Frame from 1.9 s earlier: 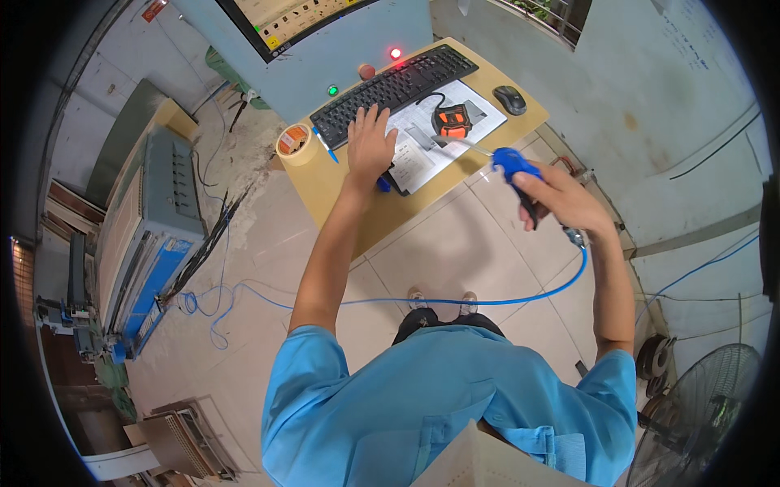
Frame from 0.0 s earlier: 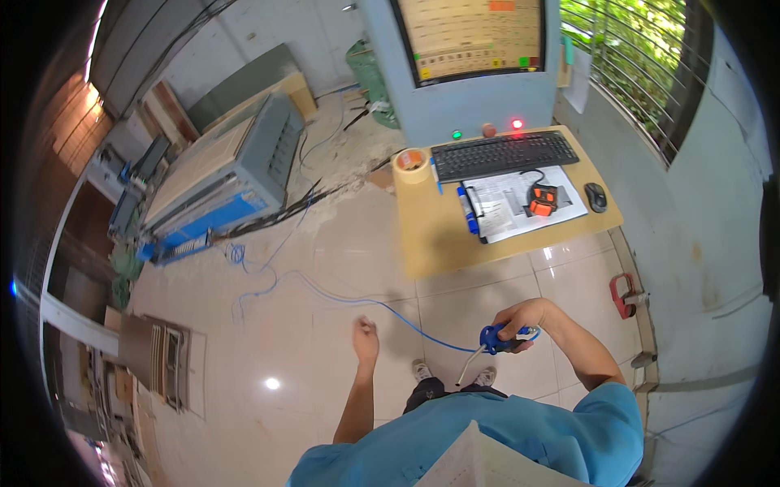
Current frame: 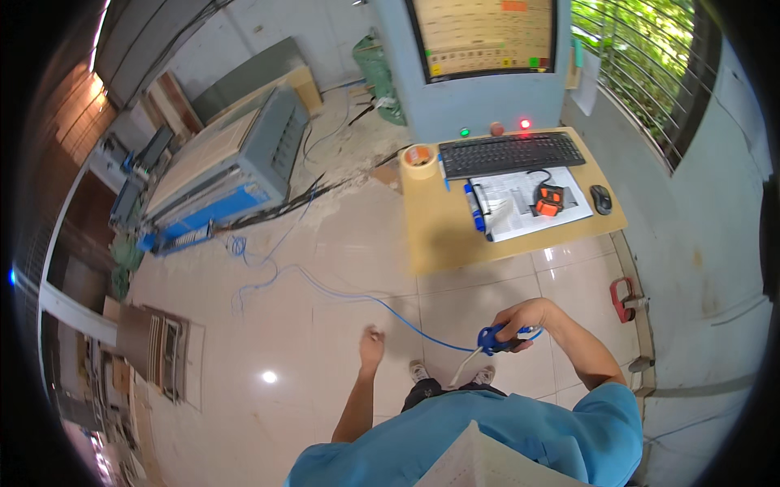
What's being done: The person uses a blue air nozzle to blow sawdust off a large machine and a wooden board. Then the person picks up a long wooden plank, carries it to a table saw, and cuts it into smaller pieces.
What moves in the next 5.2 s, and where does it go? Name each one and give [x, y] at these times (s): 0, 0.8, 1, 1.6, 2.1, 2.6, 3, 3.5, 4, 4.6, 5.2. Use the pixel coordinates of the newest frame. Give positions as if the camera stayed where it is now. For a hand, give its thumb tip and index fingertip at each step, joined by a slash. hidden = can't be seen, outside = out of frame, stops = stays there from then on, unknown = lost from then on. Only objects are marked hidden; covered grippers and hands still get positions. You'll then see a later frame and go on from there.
blue air blow gun with hose: [492, 340] [445, 338] [446, 348] [442, 333] [287, 308] [287, 308] [287, 308] [287, 308] [287, 308] hidden hidden
left hand: [380, 327]/[374, 324] [384, 401]/[384, 404] [377, 414]/[377, 416] [343, 415]/[351, 415] [323, 455]/[330, 454] [290, 464]/[297, 463] [279, 484]/[286, 483] [238, 485]/[241, 484] [175, 465]/[178, 466] [163, 458]/[165, 458] [139, 430]/[139, 431]
right hand: [496, 340]/[510, 348] [412, 348]/[425, 338] [404, 353]/[423, 347] [409, 349]/[421, 351] [329, 283]/[336, 282] [312, 383]/[318, 381] [230, 397]/[235, 393] [207, 424]/[210, 422] [199, 413]/[202, 411] [156, 409]/[156, 408] [122, 379]/[123, 378]

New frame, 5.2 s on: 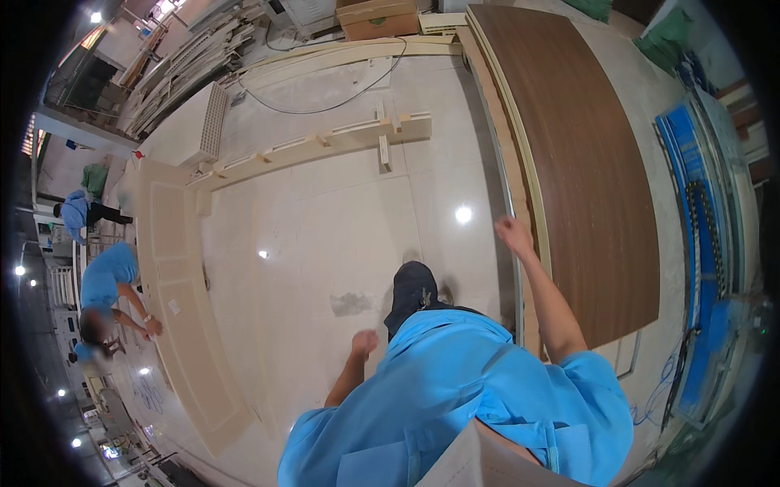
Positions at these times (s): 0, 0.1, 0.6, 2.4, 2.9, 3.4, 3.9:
long pale wooden plank: [347, 57] [347, 57] [347, 57] [351, 74] [339, 52] [304, 24] outside
left hand: [374, 332]/[375, 335] [372, 325]/[374, 328] [334, 83]/[334, 85] [332, 84]/[335, 88] [303, 64]/[303, 68] [239, 46]/[241, 50] [193, 12]/[193, 15]
right hand: [498, 228]/[500, 227] [460, 158]/[465, 153] [488, 111]/[488, 117] [377, 75]/[381, 77] [381, 63]/[381, 68] [359, 38]/[357, 48] [315, 20]/[310, 23]

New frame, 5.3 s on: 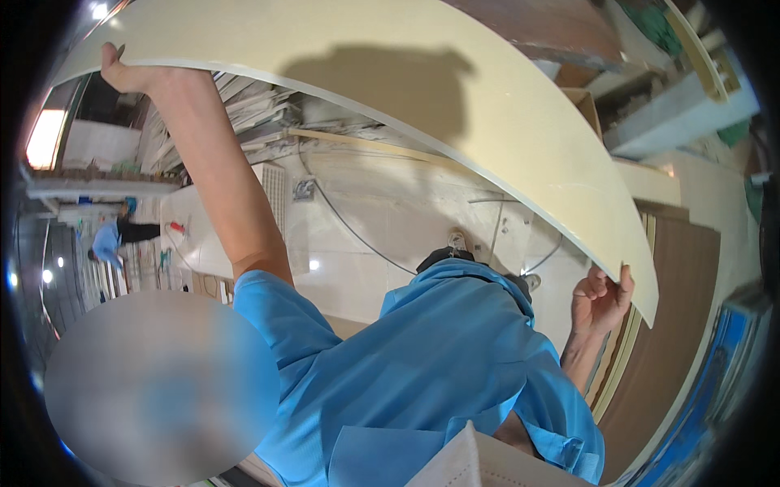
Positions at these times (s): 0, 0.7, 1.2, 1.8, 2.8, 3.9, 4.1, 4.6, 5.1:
long pale wooden plank: [366, 61] [726, 332] [752, 229] [758, 183] [738, 154] [727, 108] [726, 98] hidden hidden
left hand: [112, 55]/[136, 8] [582, 56]/outside [696, 150]/[695, 116] [724, 150]/[723, 134] [716, 173]/[708, 160] [734, 174]/[730, 172] [739, 165]/[737, 163] [742, 114]/[741, 112] unknown
right hand: [628, 267]/[616, 250] [713, 388]/[719, 372] [759, 286]/[760, 270] unknown

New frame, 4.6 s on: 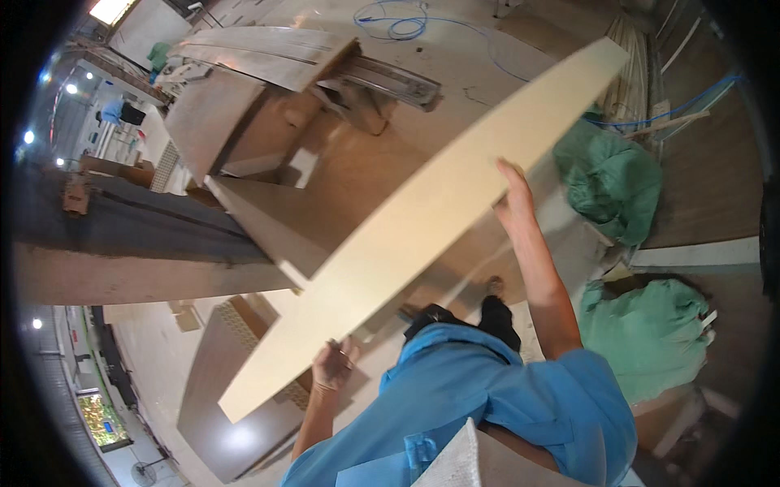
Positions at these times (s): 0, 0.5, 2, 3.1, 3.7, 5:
long pale wooden plank: [420, 225] [466, 82] outside outside outside [237, 36]
left hand: [327, 344]/[333, 341] [445, 169]/[457, 163] outside outside outside [267, 7]/[274, 4]
right hand: [501, 159]/[495, 154] [520, 12]/[511, 12] outside outside outside [210, 50]/[217, 52]

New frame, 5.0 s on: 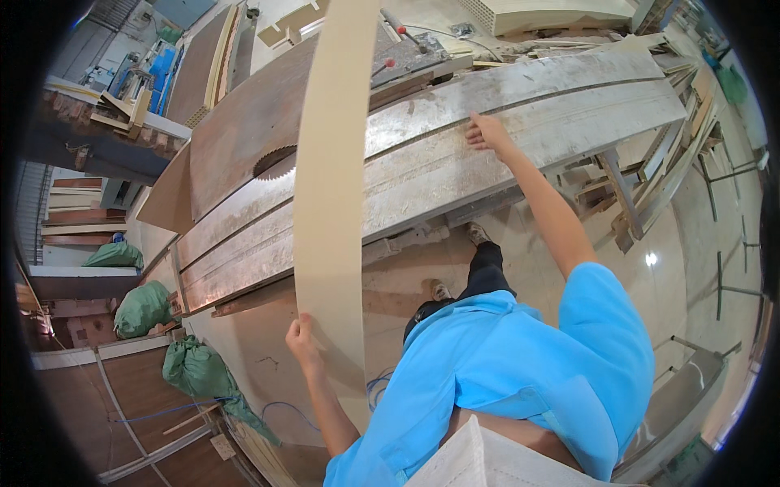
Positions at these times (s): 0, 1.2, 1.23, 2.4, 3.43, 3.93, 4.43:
long pale wooden plank: [329, 207] [272, 248] [271, 249] [258, 263] [272, 256] [283, 255] [352, 298]
metal saw fence with red-knobbed levers: [405, 65] [405, 65] [405, 65] [377, 86] stops
left hand: [302, 312]/[310, 332] [360, 362]/[367, 355] [362, 364]/[369, 356] [378, 366]/[379, 361] [396, 370]/[396, 368] [393, 362]/[394, 355] [427, 369]/[435, 361]
right hand: [472, 112]/[470, 129] [409, 49]/[402, 54] [403, 47]/[396, 53] [358, 47]/[362, 49] [383, 43]/[377, 49] [415, 67]/[420, 68] [427, 30]/[424, 28]

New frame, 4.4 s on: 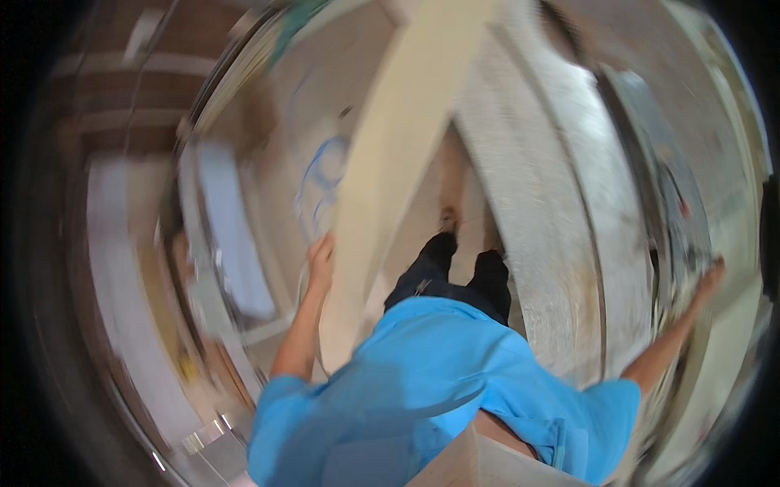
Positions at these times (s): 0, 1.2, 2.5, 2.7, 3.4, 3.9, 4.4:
long pale wooden plank: [390, 152] [433, 100] [421, 88] [406, 81] [386, 27] [424, 3] [424, 3]
metal saw fence with red-knobbed levers: [664, 195] [663, 173] [666, 181] [670, 189] [659, 186] [654, 175] [654, 183]
left hand: [330, 234]/[342, 238] [330, 216]/[340, 217] [343, 178]/[353, 178] [339, 162]/[350, 161] [356, 119]/[358, 120] [550, 109]/[557, 105] [666, 148]/[658, 140]
right hand: [716, 259]/[719, 255] [680, 179]/[690, 186] [677, 184]/[687, 187] [678, 198]/[688, 200] [691, 248]/[702, 252] [721, 234]/[708, 233] [688, 251]/[694, 250]

